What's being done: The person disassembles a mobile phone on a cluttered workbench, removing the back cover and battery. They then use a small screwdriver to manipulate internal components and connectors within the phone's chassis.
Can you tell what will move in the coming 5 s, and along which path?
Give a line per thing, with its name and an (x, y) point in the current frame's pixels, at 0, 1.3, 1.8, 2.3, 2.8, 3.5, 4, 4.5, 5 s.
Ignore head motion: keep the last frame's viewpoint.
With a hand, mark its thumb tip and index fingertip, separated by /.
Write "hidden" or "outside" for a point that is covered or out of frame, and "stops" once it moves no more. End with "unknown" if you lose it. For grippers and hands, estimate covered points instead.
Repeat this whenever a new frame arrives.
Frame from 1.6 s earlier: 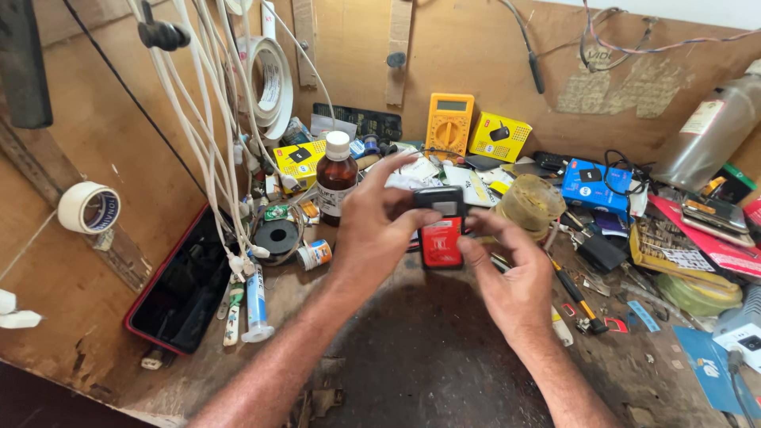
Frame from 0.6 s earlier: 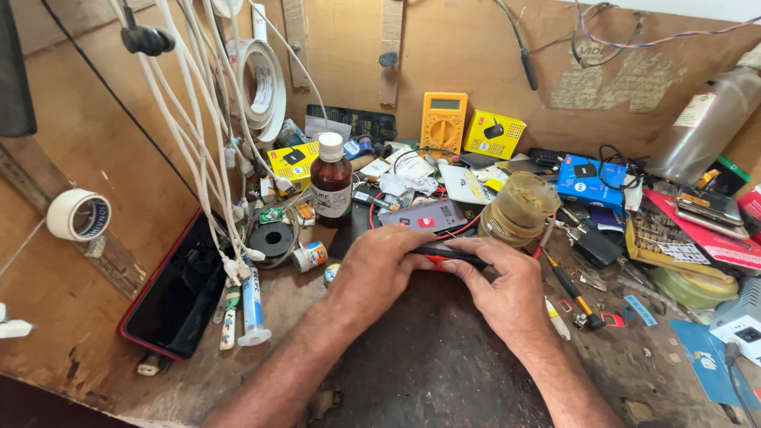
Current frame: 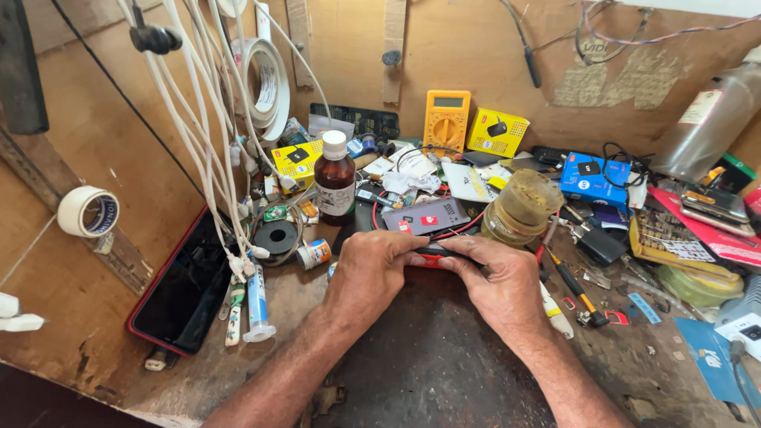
black phone with red battery: (433, 256) (433, 248) (426, 235) (391, 236) (403, 267) (404, 277) (404, 282) stops
left hand: (411, 253)/(423, 237) (390, 254)/(402, 232) (428, 258)/(413, 210) (398, 225)/(394, 192) (418, 246)/(424, 215) (431, 247)/(431, 243) (432, 254)/(431, 246) stops
right hand: (445, 262)/(445, 241) (465, 255)/(469, 223) (454, 209)/(452, 185) (452, 238)/(452, 240) (447, 243)/(452, 242) (470, 222)/(474, 226) (447, 226)/(448, 235) (433, 226)/(431, 232) (433, 230)/(433, 232)

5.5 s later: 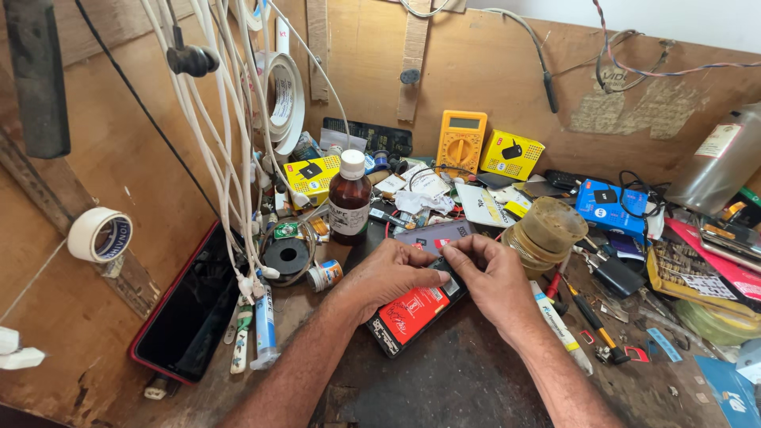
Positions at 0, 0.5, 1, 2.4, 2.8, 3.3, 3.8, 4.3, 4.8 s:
small yellow-green screwdriver with black cap: hidden hidden hidden (473, 318) (519, 241) (491, 227) (486, 236) (479, 237) (468, 232)
right hand: (447, 252)/(445, 257) (494, 243)/(490, 238) (567, 306)/(564, 295) (494, 330)/(473, 307) (506, 262)/(516, 243) (480, 236)/(518, 190) (479, 244)/(513, 200) (469, 245)/(499, 205) (453, 231)/(470, 212)

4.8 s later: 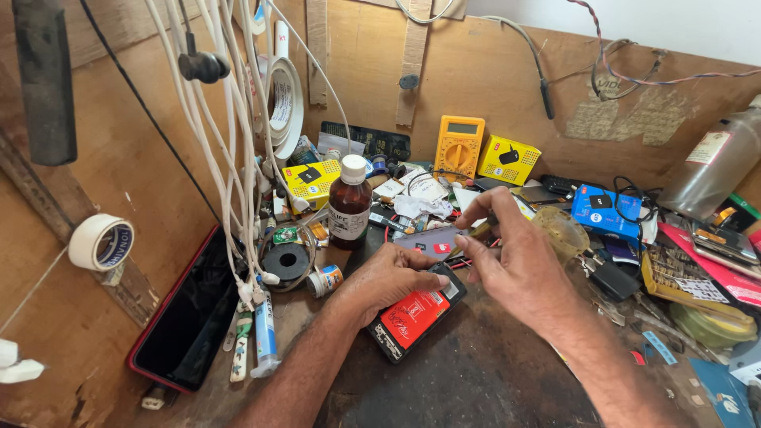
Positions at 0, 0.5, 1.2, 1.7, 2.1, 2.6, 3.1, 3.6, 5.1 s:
small yellow-green screwdriver with black cap: (472, 237) (464, 233) (466, 231) (466, 231) (463, 235) (467, 235) (467, 234) (464, 231) (537, 279)
right hand: (457, 236)/(474, 217) (457, 236)/(468, 216) (452, 232)/(470, 211) (451, 236)/(465, 212) (446, 239)/(468, 217) (448, 236)/(476, 220) (448, 235)/(471, 221) (444, 231)/(470, 219) (509, 279)/(515, 278)

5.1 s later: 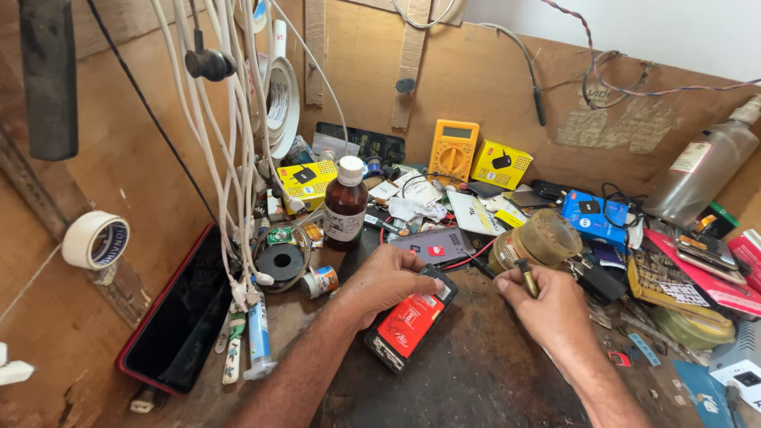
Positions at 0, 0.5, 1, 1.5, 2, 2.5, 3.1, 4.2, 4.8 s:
black phone with red battery: (409, 319) (426, 320) (447, 322) (454, 321) stops
small yellow-green screwdriver with black cap: (529, 283) (496, 281) (490, 278) (473, 252) (473, 254) (495, 259) (470, 238) (463, 240) (459, 238)
left hand: (439, 288)/(433, 278) (441, 273)/(428, 263) (437, 280)/(428, 267) (438, 281)/(444, 266) (437, 284)/(441, 266) stops
right hand: (503, 283)/(508, 281) (473, 284)/(492, 282) (487, 281)/(498, 279) (449, 253)/(450, 262) (449, 253)/(449, 259) (475, 260)/(479, 252) (479, 232)/(493, 210) (448, 234)/(469, 224) (444, 237)/(461, 222)

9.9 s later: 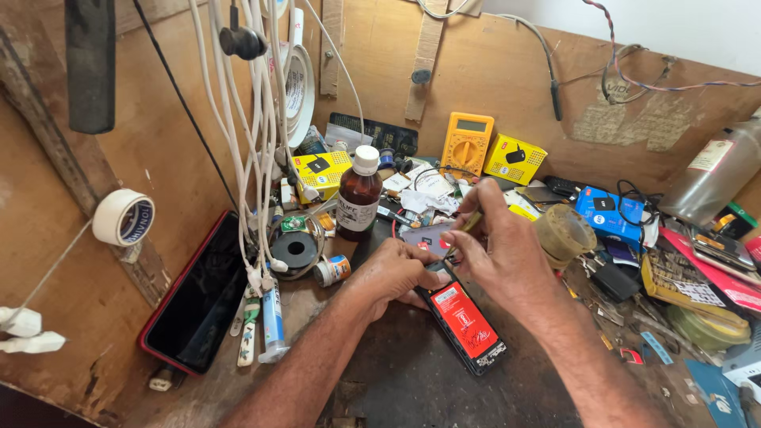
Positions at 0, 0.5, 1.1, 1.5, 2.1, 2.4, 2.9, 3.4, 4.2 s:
black phone with red battery: (460, 317) (460, 318) (462, 318) (461, 318) (460, 319) (459, 317) (465, 283) (458, 283) (432, 305)
small yellow-green screwdriver with black cap: (465, 229) (469, 231) (468, 230) (470, 230) (466, 232) (483, 229) (572, 259) (535, 292) (519, 211)
left hand: (445, 280)/(444, 266) (444, 280)/(446, 267) (444, 280)/(448, 268) (445, 280)/(447, 268) (443, 281)/(445, 267) (443, 279)/(447, 269) (436, 254)/(439, 243) (451, 284)/(451, 262) (446, 276)/(452, 256)
right hand: (450, 232)/(471, 211) (449, 233)/(475, 220) (453, 235)/(471, 215) (454, 231)/(474, 215) (454, 234)/(470, 216) (468, 229)/(490, 200) (546, 241)/(544, 249) (501, 272)/(506, 266) (516, 224)/(513, 215)

